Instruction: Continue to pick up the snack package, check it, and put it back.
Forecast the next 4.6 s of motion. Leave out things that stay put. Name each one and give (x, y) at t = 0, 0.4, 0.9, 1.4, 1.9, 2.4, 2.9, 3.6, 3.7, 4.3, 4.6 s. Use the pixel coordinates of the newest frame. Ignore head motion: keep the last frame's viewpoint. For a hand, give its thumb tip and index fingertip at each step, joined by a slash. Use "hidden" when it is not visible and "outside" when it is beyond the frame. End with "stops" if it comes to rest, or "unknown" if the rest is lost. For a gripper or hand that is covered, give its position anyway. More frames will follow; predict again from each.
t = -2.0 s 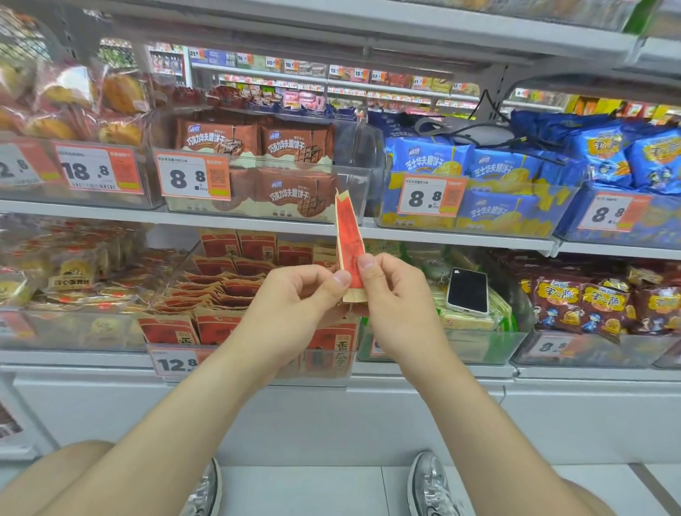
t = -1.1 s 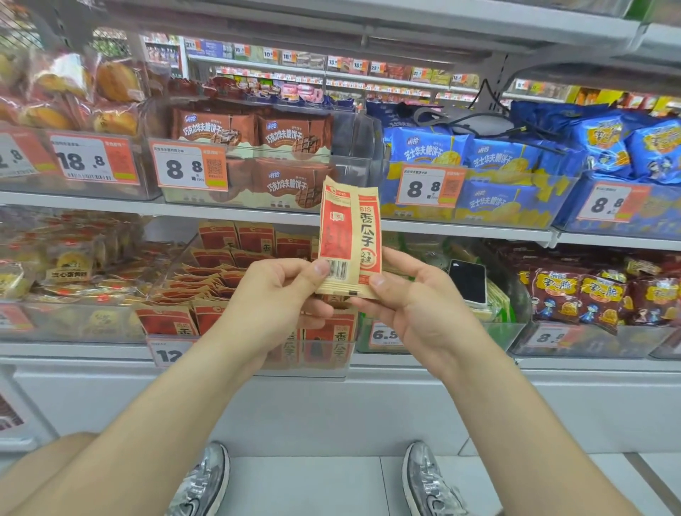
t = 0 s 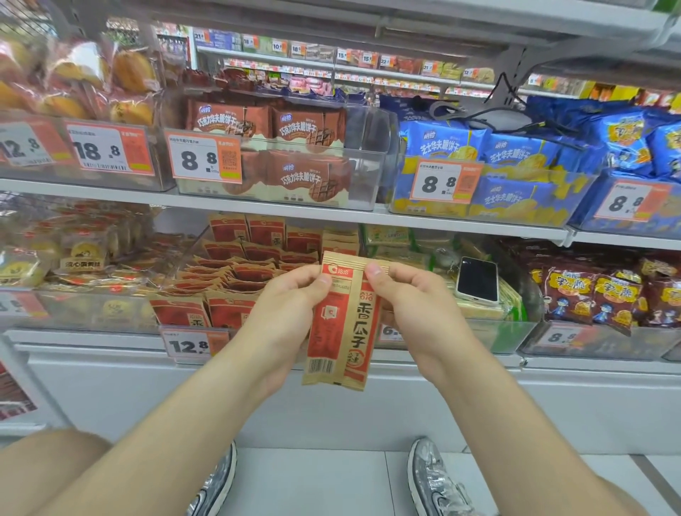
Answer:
red and tan sunflower seed packet: (343, 320) (337, 319) (346, 328) (348, 327) (317, 304) (350, 271) (351, 265) (347, 253) stops
left hand: (325, 276)/(351, 277) (335, 268)/(332, 271) (337, 268)/(342, 283) (344, 265)/(346, 280) (312, 246)/(308, 253) (358, 302)/(326, 297) (342, 288)/(341, 300) (365, 282)/(338, 291) (363, 284)/(340, 297) (350, 275)/(349, 293) (348, 277)/(338, 282)
right hand: (372, 267)/(353, 274) (374, 260)/(349, 277) (373, 261)/(359, 291) (385, 259)/(361, 282) (335, 311)/(320, 308) (366, 270)/(355, 270) (365, 282)/(357, 258) (359, 275)/(357, 281) (362, 273)/(358, 290) (360, 268)/(363, 294) (351, 279)/(356, 303)

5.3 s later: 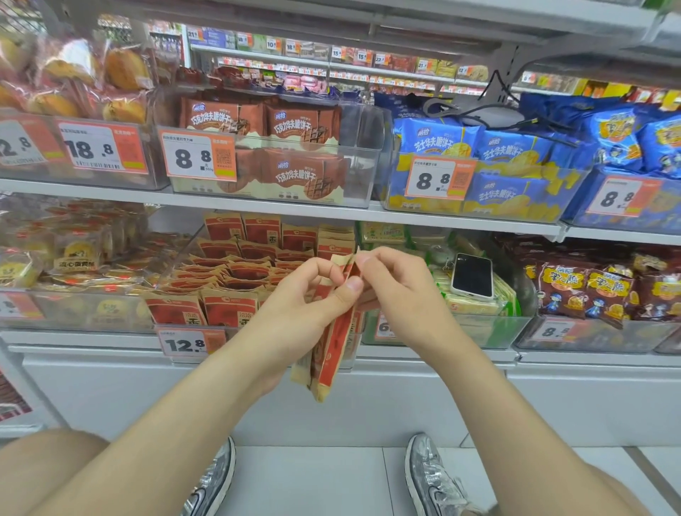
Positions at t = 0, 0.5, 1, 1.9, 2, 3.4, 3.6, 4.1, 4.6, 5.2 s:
red and tan sunflower seed packet: (331, 325) (329, 328) (350, 326) (361, 255) (360, 257) (396, 220) (367, 227) (338, 285) hidden hidden
red and tan sunflower seed packet: hidden hidden hidden hidden hidden (340, 273) (340, 273) (340, 273) (326, 252) (328, 267)
left hand: (355, 275)/(347, 291) (345, 278)/(344, 292) (340, 284)/(343, 294) (338, 301)/(352, 285) (337, 301)/(350, 285) (316, 268)/(321, 248) (343, 292)/(328, 277) (336, 283)/(332, 291) (343, 296)/(323, 297) (341, 296)/(331, 297)
right hand: (360, 257)/(350, 280) (357, 260)/(347, 260) (388, 256)/(380, 246) (379, 240)/(367, 250) (378, 242)/(363, 252) (389, 230)/(418, 185) (371, 231)/(389, 205) (349, 274)/(335, 275) (346, 253)/(339, 269) (347, 263)/(338, 255)

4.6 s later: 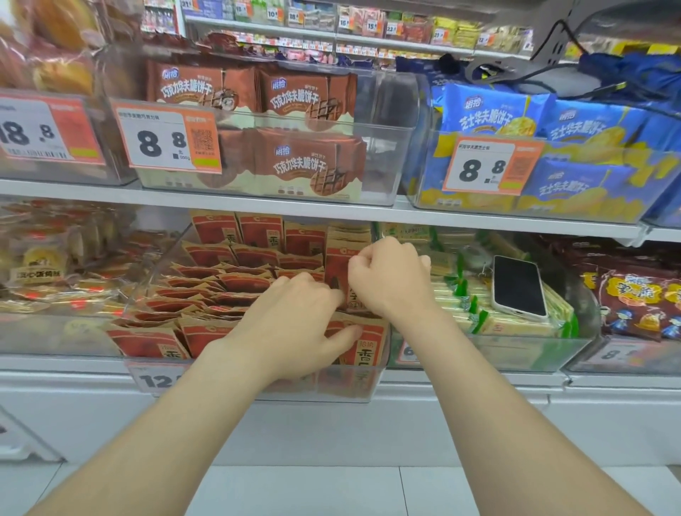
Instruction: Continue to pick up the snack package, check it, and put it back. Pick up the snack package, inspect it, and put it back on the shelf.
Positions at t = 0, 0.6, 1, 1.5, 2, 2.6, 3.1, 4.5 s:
red and tan sunflower seed packet: (344, 276) (344, 289) (360, 264) (465, 317) (458, 413) (404, 359) (466, 243) (402, 269)
left hand: (362, 323)/(337, 319) (361, 327)/(347, 321) (322, 267)/(334, 255) (419, 297)/(402, 247) (389, 271)/(384, 296) (346, 247)/(360, 255) (399, 268)/(403, 284) (338, 262)/(356, 276)
right hand: (365, 264)/(356, 283) (364, 272)/(352, 262) (376, 235)/(375, 225) (423, 230)/(420, 229) (409, 254)/(394, 255) (369, 308)/(365, 256) (420, 249)/(417, 276) (399, 294)/(412, 251)

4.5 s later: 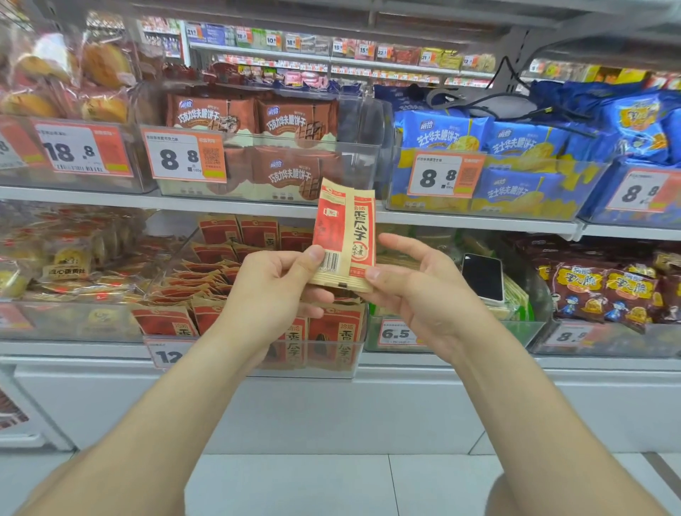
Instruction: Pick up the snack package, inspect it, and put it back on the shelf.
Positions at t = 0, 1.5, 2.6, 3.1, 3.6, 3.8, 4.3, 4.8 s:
red and tan sunflower seed packet: (345, 236) (345, 312) (346, 315) (351, 312) (323, 282) (340, 259) (348, 262) (352, 260)
left hand: (317, 249)/(332, 261) (331, 261)/(353, 263) (339, 262)/(343, 269) (349, 269)/(350, 266) (305, 236)/(293, 239) (328, 255)/(301, 253) (358, 295)/(339, 296) (348, 291)/(344, 286)
right hand: (366, 273)/(378, 241) (375, 263)/(361, 279) (375, 248)/(358, 274) (367, 247)/(358, 260) (343, 286)/(333, 282) (358, 268)/(349, 262) (354, 267)/(353, 251) (374, 258)/(355, 255)

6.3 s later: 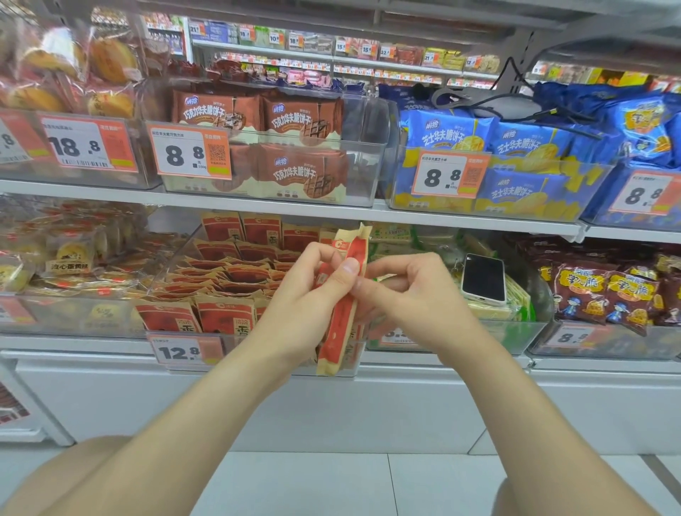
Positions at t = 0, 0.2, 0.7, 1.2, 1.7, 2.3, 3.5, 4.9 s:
red and tan sunflower seed packet: (343, 299) (344, 297) (352, 280) (363, 298) (383, 281) (394, 231) (339, 284) hidden
left hand: (353, 259)/(348, 276) (346, 256)/(354, 271) (377, 303)/(356, 281) (349, 279)/(368, 271) (339, 299)/(344, 311) (314, 253)/(314, 240) (336, 304)/(332, 308) (334, 311)/(328, 302)
right hand: (352, 278)/(353, 286) (354, 270)/(349, 276) (374, 244)/(353, 281) (392, 229)/(384, 251) (417, 221)/(410, 238) (400, 230)/(416, 215) (343, 265)/(329, 256) (335, 260)/(340, 229)

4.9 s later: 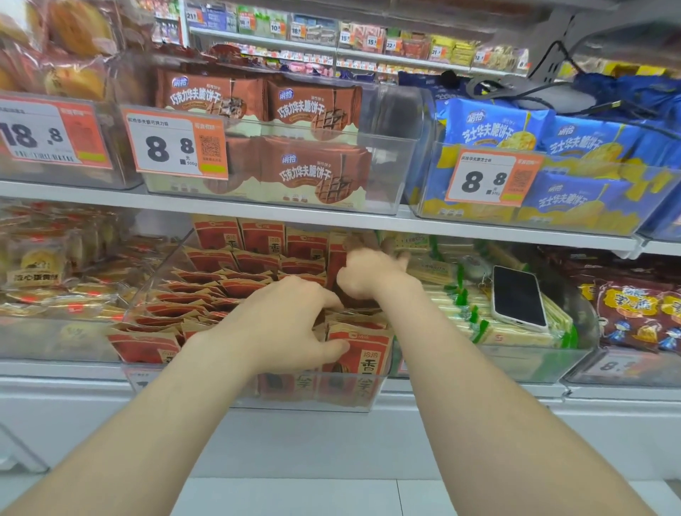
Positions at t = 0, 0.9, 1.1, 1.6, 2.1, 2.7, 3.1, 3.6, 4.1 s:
red and tan sunflower seed packet: (345, 264) (350, 281) (361, 274) (525, 268) hidden hidden hidden hidden hidden
left hand: (352, 343)/(343, 328) (368, 344)/(345, 316) (386, 326)/(353, 320) (352, 260)/(376, 235) (415, 239)/(414, 240) (388, 266)/(412, 301) (329, 264)/(361, 290) (409, 328)/(414, 344) (384, 318)/(402, 329)
right hand: (347, 274)/(353, 236) (364, 263)/(358, 256) (368, 252)/(369, 246) (423, 231)/(416, 224) (444, 242)/(410, 246) (419, 274)/(402, 277) (366, 397)/(363, 319) (437, 289)/(395, 315) (431, 304)/(390, 317)

